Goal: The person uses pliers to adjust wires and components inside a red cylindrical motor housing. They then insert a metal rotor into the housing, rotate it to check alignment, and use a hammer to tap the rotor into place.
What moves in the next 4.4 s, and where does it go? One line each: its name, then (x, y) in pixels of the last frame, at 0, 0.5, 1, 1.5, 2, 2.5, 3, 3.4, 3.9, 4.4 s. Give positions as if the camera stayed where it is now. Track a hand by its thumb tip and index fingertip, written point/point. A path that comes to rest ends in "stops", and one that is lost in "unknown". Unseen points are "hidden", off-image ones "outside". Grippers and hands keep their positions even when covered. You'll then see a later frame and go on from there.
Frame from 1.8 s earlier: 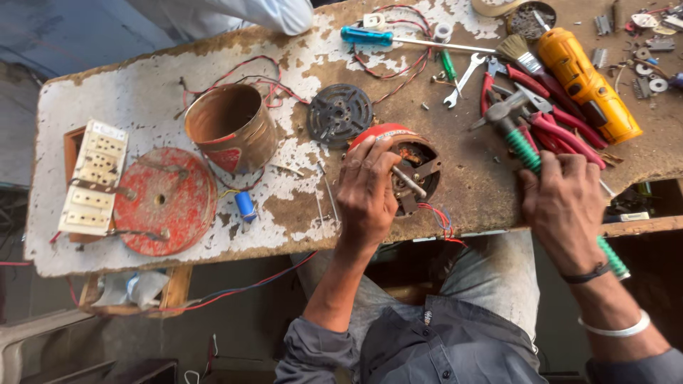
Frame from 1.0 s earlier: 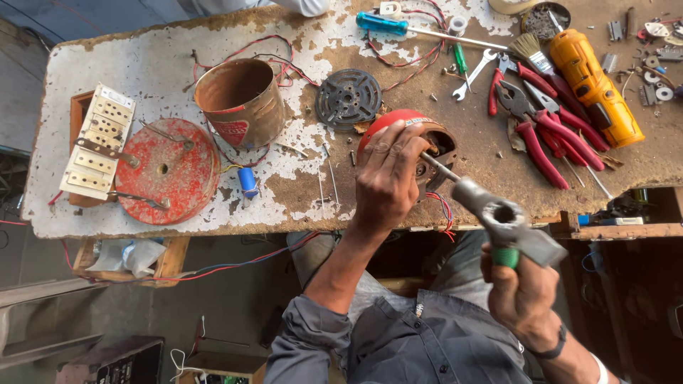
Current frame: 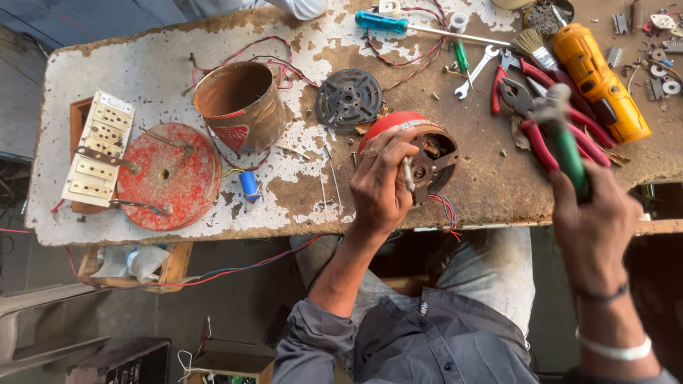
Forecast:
hammer with green ribbed handle: (566, 151) (551, 145) stops
red cylindrical motor housing: (412, 158) (412, 157) (421, 173) (412, 176) (398, 181) (395, 176) (382, 165) (384, 165) (408, 145) (436, 153)
slim metal punch rod: (409, 174) (371, 180) (370, 96) (404, 71) (438, 76) (423, 68) (405, 56) (400, 57) (379, 66) (393, 66)
left hand: (404, 156)/(408, 148) (391, 177)/(397, 165) (378, 125)/(389, 128) (391, 96)/(398, 117) (412, 94)/(401, 116) (399, 89)/(392, 112) (384, 76)/(385, 99) (379, 78)/(381, 100) (374, 73)/(382, 92) (391, 99)/(407, 102)
right hand: (556, 179)/(574, 180) (435, 181)/(456, 136) (455, 154)/(452, 139) (446, 167)/(442, 153) (430, 173)/(424, 187) (491, 117)/(465, 148) (475, 131)/(451, 153) (427, 212)/(446, 164) (404, 188)/(458, 143) (484, 119)/(451, 108)

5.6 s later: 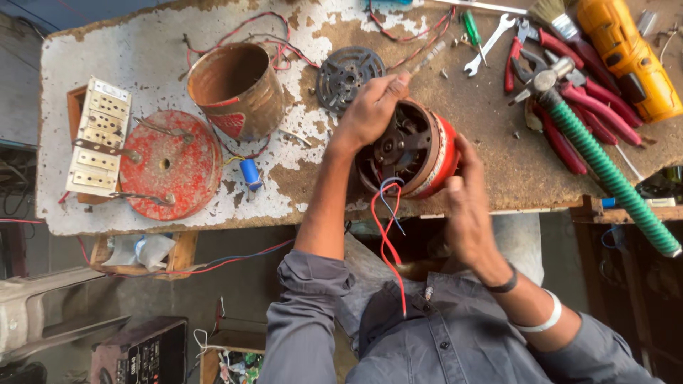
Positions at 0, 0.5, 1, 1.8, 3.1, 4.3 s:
red cylindrical motor housing: (409, 151) (405, 160) (354, 172) (360, 169) (403, 159) (420, 144)
slim metal punch rod: (419, 64) (426, 65) (362, 74) (381, 67) (308, 101) (351, 111)
left hand: (401, 75)/(396, 104) (401, 80)/(400, 105) (337, 98)/(369, 122) (353, 90)/(375, 132) (316, 127)/(340, 138) (390, 129)/(379, 116)
right hand: (456, 177)/(462, 139) (421, 188)/(413, 161) (387, 184)/(392, 188) (388, 192)/(389, 189) (425, 161)/(437, 120) (519, 125)/(551, 103)

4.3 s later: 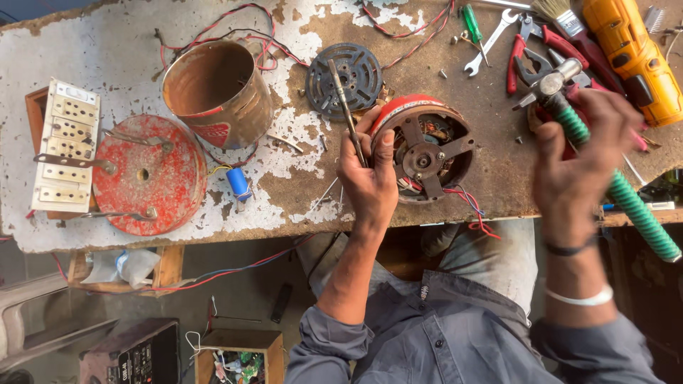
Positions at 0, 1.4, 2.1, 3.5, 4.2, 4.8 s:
hammer with green ribbed handle: (606, 169) (547, 259) (559, 183) (566, 167) stops
red cylindrical motor housing: (424, 147) (425, 155) (422, 166) (399, 181) (425, 171) (413, 166)
slim metal punch rod: (347, 112) (356, 115) (356, 117) (353, 96) (359, 109) (345, 102)
left hand: (391, 132)/(378, 115) (399, 133)/(383, 116) (386, 153)/(366, 155) (363, 115)/(382, 109) (383, 118)/(401, 97) (372, 100)/(389, 100)
right hand: (532, 125)/(567, 100) (493, 212)/(482, 182) (512, 149)/(513, 120) (526, 149)/(481, 162) (525, 141)/(500, 174) (486, 164)/(484, 148)

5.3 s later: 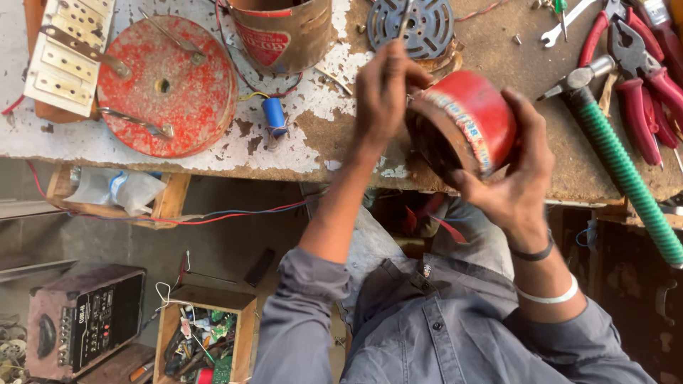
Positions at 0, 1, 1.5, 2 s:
red cylindrical motor housing: (462, 130) (503, 160) (494, 160) (487, 154)
slim metal punch rod: (404, 23) (326, 85) (311, 101) (311, 101)
left hand: (393, 48)/(419, 67) (325, 109)/(311, 105) (367, 152)/(365, 144) (357, 137)/(350, 131)
right hand: (454, 172)/(512, 99) (552, 191)/(556, 119) (551, 188)/(545, 112) (542, 189)/(534, 110)

